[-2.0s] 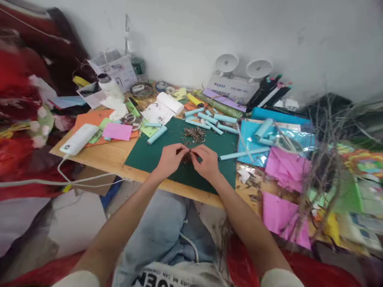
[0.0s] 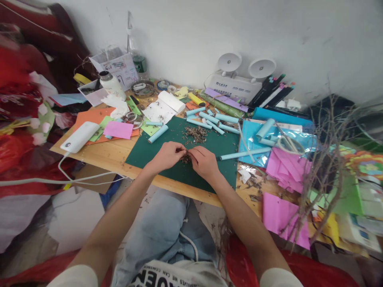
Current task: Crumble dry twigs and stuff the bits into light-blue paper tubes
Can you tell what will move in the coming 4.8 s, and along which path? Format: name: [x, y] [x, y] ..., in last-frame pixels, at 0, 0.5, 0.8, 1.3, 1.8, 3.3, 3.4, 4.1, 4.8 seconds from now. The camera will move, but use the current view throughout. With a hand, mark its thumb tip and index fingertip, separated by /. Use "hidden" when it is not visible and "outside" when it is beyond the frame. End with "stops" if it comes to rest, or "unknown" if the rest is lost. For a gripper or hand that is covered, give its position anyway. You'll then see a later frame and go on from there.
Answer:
small bunch of dry twig bits: [187, 151] [196, 146] [187, 147] [190, 150] [189, 147] [188, 148] [188, 148] [192, 148] [192, 150]
left hand: [184, 152]/[185, 157] [188, 147]/[189, 149] [184, 144]/[186, 143] [182, 142]/[183, 142] [187, 148]/[189, 145] [186, 145]/[187, 145] [187, 146]/[188, 144] [191, 148]/[190, 151] [188, 149]/[191, 152]
right hand: [190, 154]/[185, 154] [198, 146]/[196, 147] [190, 152]/[186, 150] [194, 150]/[190, 154] [192, 150]/[190, 144] [191, 152]/[187, 153] [190, 152]/[189, 152] [194, 149]/[191, 152] [196, 150]/[193, 152]

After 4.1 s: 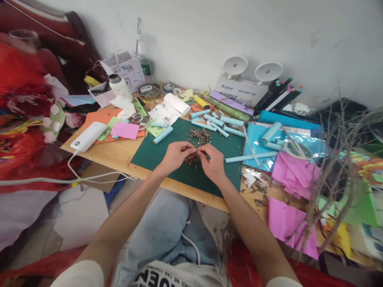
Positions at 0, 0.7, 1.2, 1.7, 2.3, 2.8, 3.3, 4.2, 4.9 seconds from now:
left hand: [195, 150]/[195, 153] [193, 151]/[195, 154] [196, 148]/[196, 153] [195, 148]/[194, 155] [192, 151]/[193, 154] [194, 155]/[198, 151] [193, 155]/[191, 156] [183, 154]/[182, 158] [192, 145]/[189, 140]
right hand: [199, 151]/[196, 154] [201, 152]/[198, 154] [201, 148]/[201, 151] [199, 152]/[196, 153] [201, 152]/[198, 154] [198, 153]/[195, 155] [197, 153]/[194, 155] [197, 151]/[194, 153] [208, 145]/[204, 150]

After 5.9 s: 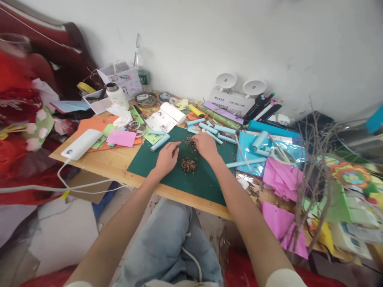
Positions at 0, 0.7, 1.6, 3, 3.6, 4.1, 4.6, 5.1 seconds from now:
left hand: [178, 148]/[182, 142] [195, 146]/[197, 138] [191, 153]/[191, 152] [191, 156]/[190, 154] [188, 153]/[186, 152] [192, 154]/[189, 153] [192, 156]/[190, 155] [188, 154]/[186, 153]
right hand: [195, 139]/[190, 141] [209, 139]/[208, 136] [195, 155]/[194, 150] [193, 155]/[189, 156] [195, 153]/[193, 153] [192, 155]/[188, 155] [194, 155]/[190, 157] [195, 154]/[195, 156]

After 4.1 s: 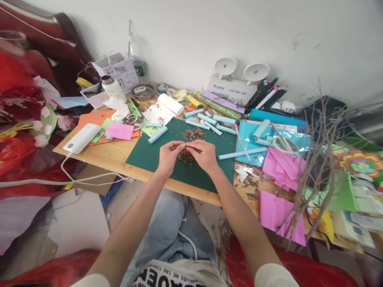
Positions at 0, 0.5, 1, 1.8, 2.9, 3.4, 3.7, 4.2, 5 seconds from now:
small bunch of dry twig bits: [186, 145] [187, 146] [188, 145] [186, 149] [187, 153] [186, 151] [186, 150] [188, 144] [189, 146]
left hand: [187, 145]/[184, 144] [187, 147]/[186, 146] [184, 146]/[182, 145] [179, 143]/[177, 142] [179, 143]/[178, 143] [180, 144]/[178, 142] [180, 143]/[179, 142] [189, 146]/[187, 144] [189, 148]/[188, 147]
right hand: [187, 147]/[184, 146] [190, 146]/[186, 149] [191, 145]/[191, 147] [187, 151]/[187, 147] [188, 158]/[186, 148] [191, 156]/[185, 146] [190, 151]/[186, 151] [189, 147]/[186, 142] [190, 147]/[190, 150]

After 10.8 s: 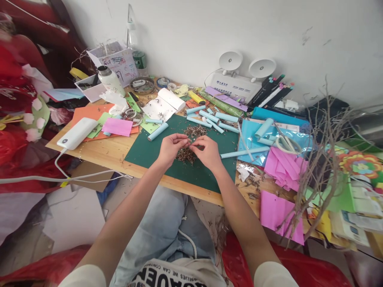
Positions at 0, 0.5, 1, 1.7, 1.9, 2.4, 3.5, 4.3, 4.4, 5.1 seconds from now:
left hand: [191, 140]/[187, 138] [191, 142]/[189, 141] [189, 146]/[188, 143] [182, 134]/[187, 139] [184, 136]/[190, 138] [191, 143]/[191, 139] [190, 145]/[189, 146] [187, 145]/[188, 147] stops
right hand: [191, 147]/[191, 147] [194, 143]/[189, 144] [193, 144]/[188, 146] [191, 145]/[189, 142] [187, 146]/[188, 141] [196, 140]/[193, 143] [194, 142]/[191, 146] [193, 145]/[189, 147] stops

